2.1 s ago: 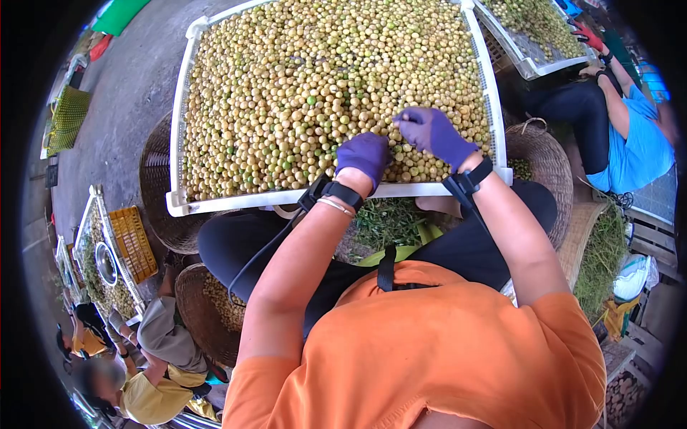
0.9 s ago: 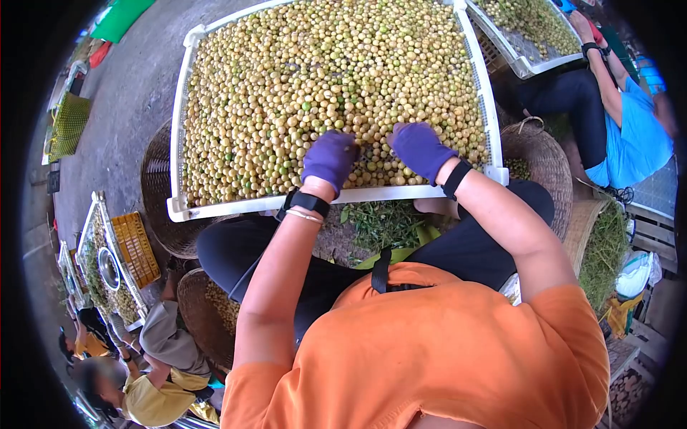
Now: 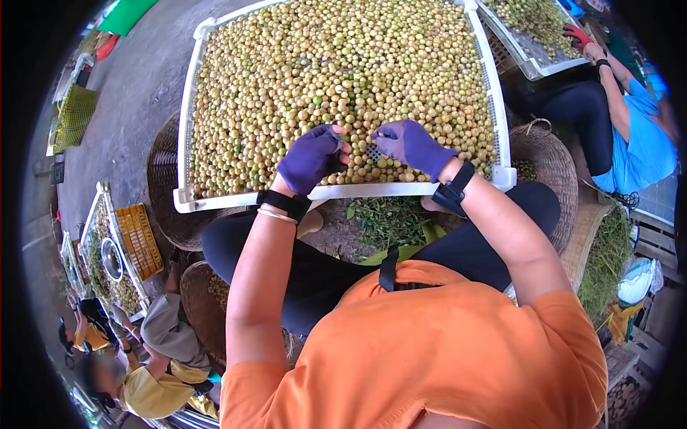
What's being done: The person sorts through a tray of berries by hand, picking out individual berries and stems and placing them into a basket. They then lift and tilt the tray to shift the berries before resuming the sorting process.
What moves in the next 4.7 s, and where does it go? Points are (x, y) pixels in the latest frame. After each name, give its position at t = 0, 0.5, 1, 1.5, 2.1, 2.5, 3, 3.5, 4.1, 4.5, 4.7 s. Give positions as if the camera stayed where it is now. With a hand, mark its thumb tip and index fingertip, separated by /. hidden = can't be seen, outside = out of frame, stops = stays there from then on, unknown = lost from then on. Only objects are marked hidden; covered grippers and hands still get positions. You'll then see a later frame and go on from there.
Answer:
left hand: (336, 136)/(343, 132) (347, 161)/(341, 160) (342, 160)/(338, 161) (339, 166)/(339, 167) (347, 164)/(349, 161) (349, 160)/(348, 159) (345, 132)/(347, 143) (364, 140)/(366, 140) (380, 148)/(382, 151) (384, 153)/(385, 162) (380, 152)/(384, 158)
right hand: (375, 141)/(375, 139) (380, 143)/(371, 138) (370, 148)/(367, 148) (371, 150)/(368, 148) (386, 128)/(388, 138) (406, 123)/(398, 130) (375, 144)/(378, 137) (388, 127)/(390, 138) (384, 137)/(383, 152) (387, 147)/(385, 161) (389, 139)/(385, 155)

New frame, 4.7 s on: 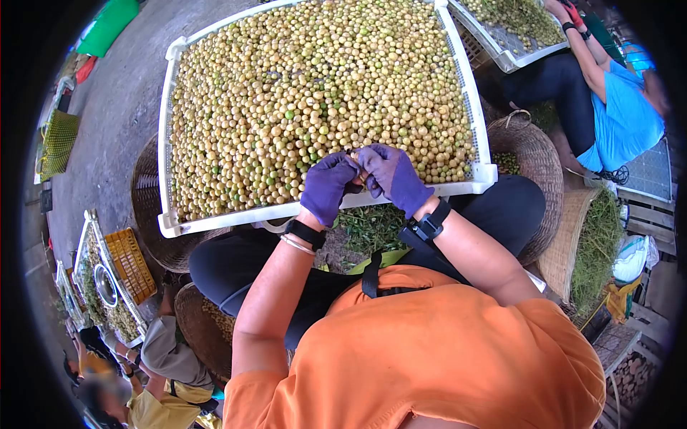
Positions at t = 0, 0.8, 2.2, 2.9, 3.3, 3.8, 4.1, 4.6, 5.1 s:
left hand: (353, 164)/(357, 170) (324, 145)/(348, 146) (306, 161)/(301, 143) (334, 164)/(330, 155) (316, 163)/(313, 162) (321, 156)/(321, 160) (311, 165)/(315, 174) (320, 183)/(319, 183) (299, 150)/(304, 153)
right hand: (362, 151)/(359, 166) (371, 138)/(368, 145) (352, 168)/(350, 167) (353, 166)/(349, 154) (353, 164)/(357, 156) (358, 157)/(360, 152) (339, 169)/(338, 169) (347, 157)/(345, 151) (356, 176)/(360, 173)

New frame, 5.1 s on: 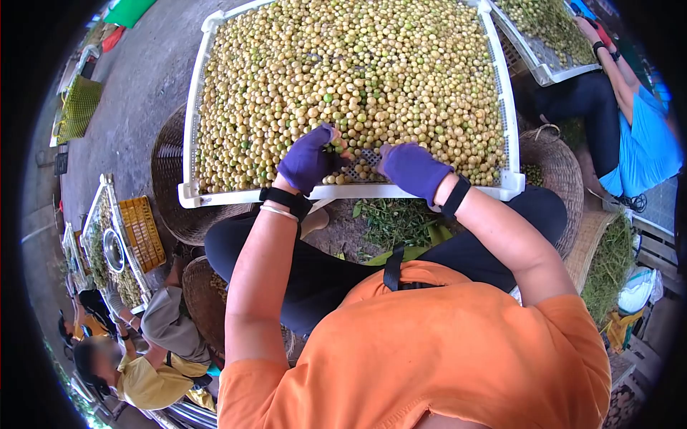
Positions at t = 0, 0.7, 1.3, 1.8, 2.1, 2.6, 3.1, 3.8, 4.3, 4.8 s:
handful of green berries: hidden hidden hidden hidden hidden hidden hidden (427, 149) (435, 150) (536, 148)
left hand: (336, 134)/(341, 137) (376, 139)/(375, 139) (374, 172)/(369, 172) (381, 173)/(376, 171) (381, 172)/(383, 170) (401, 152)/(398, 143) (410, 148)/(407, 152) (399, 128)/(408, 128) (415, 134)/(435, 123) (430, 141)/(420, 102)
right hand: (388, 168)/(393, 165) (398, 167)/(399, 164) (391, 156)/(395, 151) (452, 126)/(441, 128) (440, 136)/(438, 127) (412, 153)/(415, 148) (424, 139)/(431, 142) (456, 120)/(441, 131) (458, 132)/(424, 136) (549, 133)/(539, 133)

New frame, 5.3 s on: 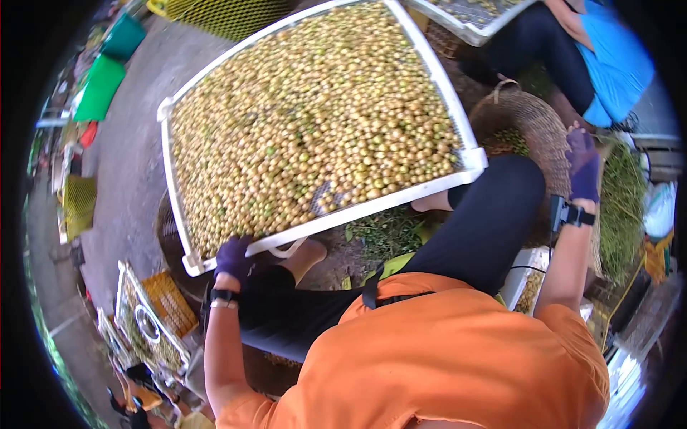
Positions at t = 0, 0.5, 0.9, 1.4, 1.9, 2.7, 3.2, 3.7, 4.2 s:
white plastic tray of berries: (311, 123) (298, 123) (295, 138) (275, 160) (273, 168) stops
left hand: (254, 257)/(250, 239) (277, 260)/(269, 255) (305, 269)/(294, 265) (316, 271)/(312, 263) (246, 269)/(243, 254) (251, 296)/(240, 282) (260, 277)/(259, 273) (291, 317)/(292, 314) (245, 317)/(245, 313)
right hand: (571, 132)/(567, 125) (395, 199)/(393, 176) (333, 233)/(333, 208) (273, 257)/(269, 238) (278, 276)/(263, 267) (265, 272)/(258, 267) (260, 259)/(256, 249) (297, 302)/(295, 293) (258, 283)/(248, 280)

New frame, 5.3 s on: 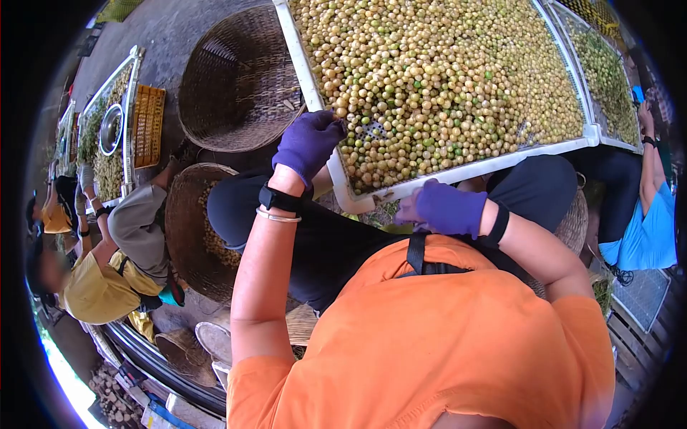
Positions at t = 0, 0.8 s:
left hand: (341, 125)/(338, 122) (339, 146)/(331, 143)
right hand: (416, 224)/(407, 222) (372, 162)/(369, 161)

